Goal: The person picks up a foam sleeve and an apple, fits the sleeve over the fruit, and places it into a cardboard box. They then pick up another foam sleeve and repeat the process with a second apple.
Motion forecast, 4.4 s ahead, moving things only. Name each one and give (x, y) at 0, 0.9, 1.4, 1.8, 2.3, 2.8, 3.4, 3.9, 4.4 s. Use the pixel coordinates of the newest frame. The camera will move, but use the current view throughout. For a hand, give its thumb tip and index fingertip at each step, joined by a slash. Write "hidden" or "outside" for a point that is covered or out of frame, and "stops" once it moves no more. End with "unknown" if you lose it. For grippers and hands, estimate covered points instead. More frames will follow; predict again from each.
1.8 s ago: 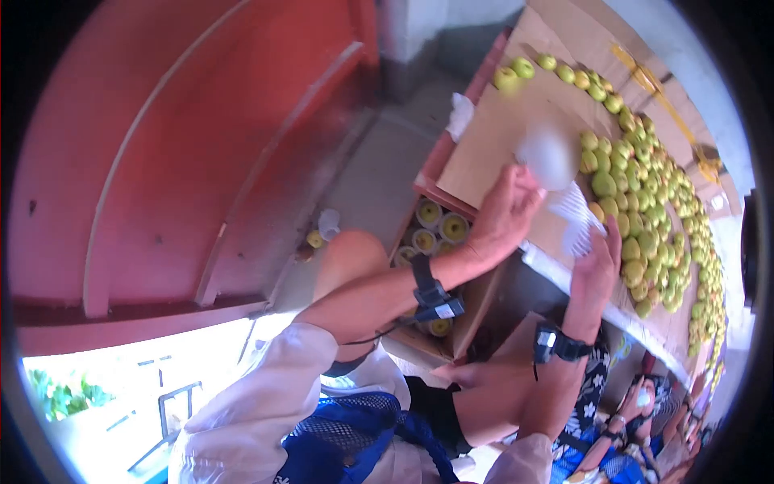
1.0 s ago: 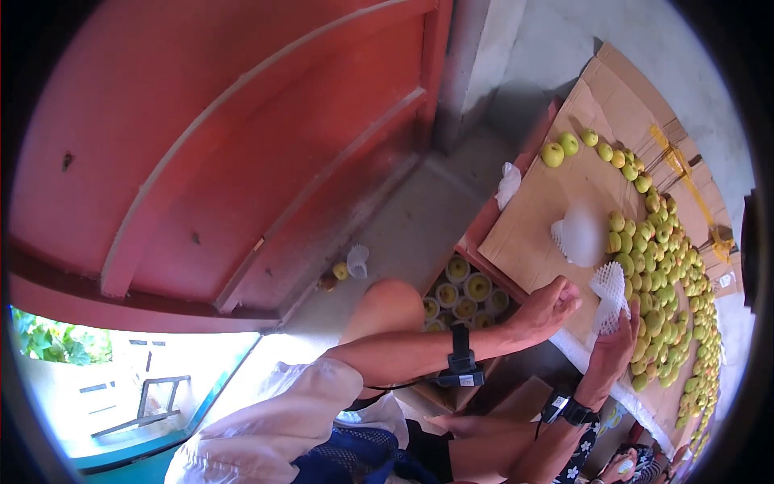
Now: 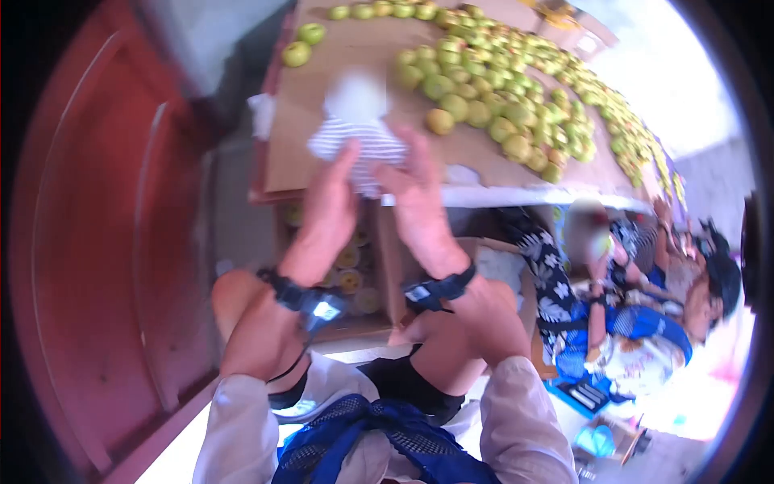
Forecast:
white foam net sleeve: (360, 149) (371, 159) (362, 162) (348, 162) (351, 168) (321, 172) (226, 176) (236, 177) (267, 173)
white foam net sleeve: (360, 97) (360, 97) (360, 97) (360, 97) (360, 97) (360, 97) (360, 97) (375, 89) (385, 95)
left hand: (351, 141)/(360, 131) (362, 147)/(378, 140) (362, 145)/(374, 142) (336, 135)/(354, 127) (349, 150)/(372, 149) (314, 133)/(329, 154) (202, 130)/(228, 156) (223, 124)/(239, 151) (281, 130)/(284, 135)
right hand: (375, 166)/(390, 129) (381, 162)/(391, 153) (377, 175)/(376, 154) (369, 189)/(362, 157) (363, 181)/(351, 185) (337, 191)/(332, 200) (361, 105)/(379, 89) (380, 98)/(390, 95) (399, 109)/(399, 107)

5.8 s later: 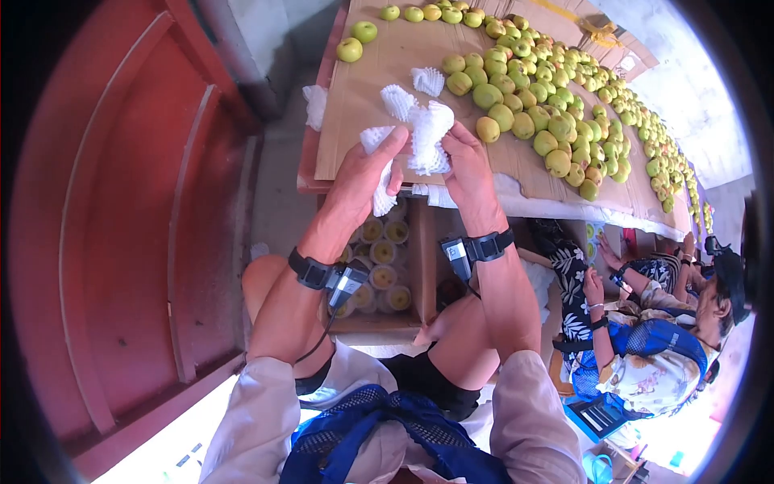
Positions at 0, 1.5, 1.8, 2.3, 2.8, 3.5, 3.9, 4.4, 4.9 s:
white foam net sleeve: (380, 167) (380, 155) (362, 146) (350, 144) (351, 139) (378, 121) (375, 135) (383, 132) (382, 129)
white foam net sleeve: (429, 137) (420, 137) (415, 125) (409, 123) (404, 117) (441, 118) (435, 115) (424, 132) (415, 138)
left hand: (404, 134)/(409, 139) (399, 124)/(405, 127) (372, 110)/(373, 111) (347, 105)/(355, 106) (367, 112)/(365, 104) (378, 134)/(382, 112) (404, 114)/(403, 112) (424, 125)/(424, 123) (415, 153)/(418, 138)
right hand: (438, 136)/(432, 121) (441, 130)/(441, 115) (449, 126)/(449, 111) (440, 126)/(434, 115) (431, 132)/(421, 135) (456, 117)/(455, 122) (449, 117)/(442, 115) (442, 143)/(460, 121) (465, 138)/(448, 139)

